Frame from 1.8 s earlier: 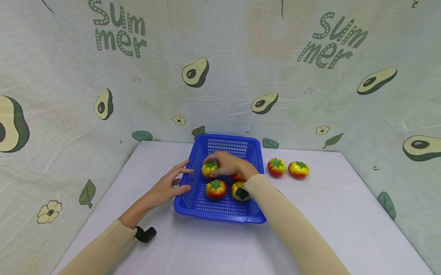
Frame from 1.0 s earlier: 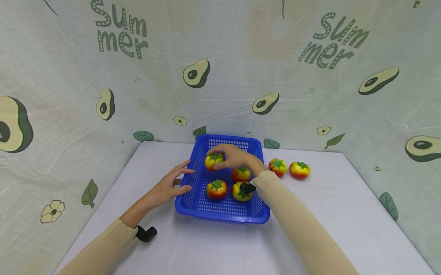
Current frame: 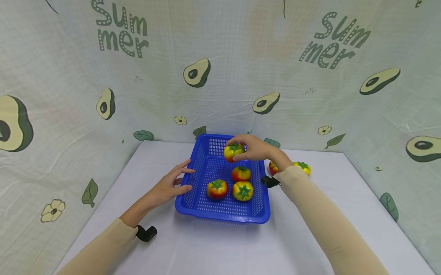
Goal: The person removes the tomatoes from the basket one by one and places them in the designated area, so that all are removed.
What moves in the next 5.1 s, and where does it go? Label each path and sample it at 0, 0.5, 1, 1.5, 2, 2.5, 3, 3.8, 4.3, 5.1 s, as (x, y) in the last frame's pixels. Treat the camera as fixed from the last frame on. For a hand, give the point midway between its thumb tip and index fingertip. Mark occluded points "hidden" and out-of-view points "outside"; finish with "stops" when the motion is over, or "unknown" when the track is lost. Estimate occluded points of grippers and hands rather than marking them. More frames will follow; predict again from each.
red-yellow tomato: (234, 153) (248, 150) (259, 150) (271, 150) (280, 151) (288, 153) (298, 154) (309, 157) (315, 159) (322, 163)
right hand: (231, 153) (245, 151) (257, 149) (268, 150) (278, 151) (286, 152) (296, 153) (308, 156) (314, 158) (322, 163)

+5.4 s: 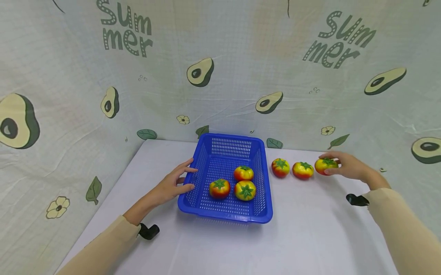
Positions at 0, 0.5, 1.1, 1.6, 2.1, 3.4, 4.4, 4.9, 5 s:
red-yellow tomato: (327, 167) (327, 170) (329, 173) stops
right hand: (325, 167) (327, 170) (328, 173) (328, 174) (329, 174) (315, 163) (270, 160) (253, 163) (251, 164)

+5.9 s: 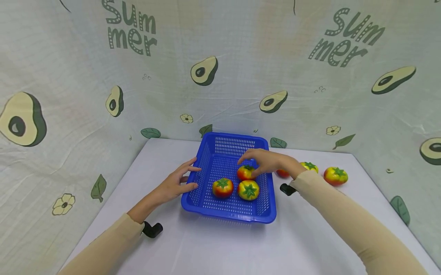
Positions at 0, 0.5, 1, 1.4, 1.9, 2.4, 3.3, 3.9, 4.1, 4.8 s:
red-yellow tomato: (247, 173) (247, 173) (246, 174) (246, 173) (245, 173) (244, 169) (252, 163) (263, 161) (267, 161) (282, 166)
right hand: (246, 172) (245, 174) (244, 177) (243, 178) (242, 176) (241, 171) (248, 165) (260, 163) (264, 164) (280, 169)

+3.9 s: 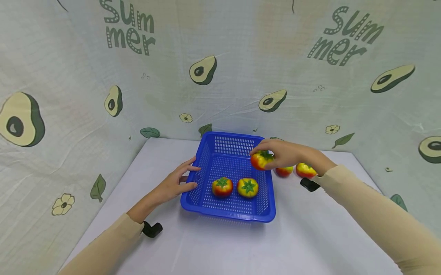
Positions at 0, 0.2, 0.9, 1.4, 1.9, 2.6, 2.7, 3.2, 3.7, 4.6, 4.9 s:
red-yellow tomato: (262, 160) (266, 160) (281, 165) (288, 169) (292, 174) (291, 180) (291, 181) (292, 184) (293, 187) stops
right hand: (259, 162) (263, 163) (279, 168) (286, 173) (289, 178) (288, 185) (289, 186) (289, 188) (290, 190) stops

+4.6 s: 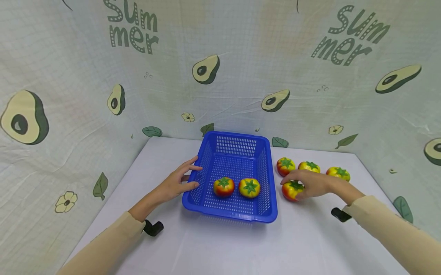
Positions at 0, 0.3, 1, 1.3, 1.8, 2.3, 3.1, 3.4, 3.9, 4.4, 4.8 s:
right hand: (291, 194) (291, 193) (290, 193) (291, 193) (289, 190) (289, 179) (265, 167) (255, 167) (239, 170) (227, 175) (222, 180)

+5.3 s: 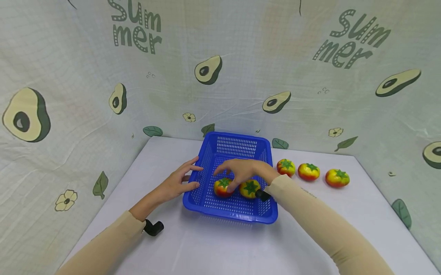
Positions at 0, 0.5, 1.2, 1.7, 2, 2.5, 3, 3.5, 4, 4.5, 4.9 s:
red-yellow tomato: (224, 189) (224, 189) (223, 188) (223, 187) (223, 187) (226, 183) (232, 175) (241, 170) (256, 165) (271, 164) (282, 164)
right hand: (221, 185) (219, 189) (219, 192) (219, 192) (219, 192) (221, 188) (228, 179) (237, 174) (252, 169) (268, 167) (279, 167)

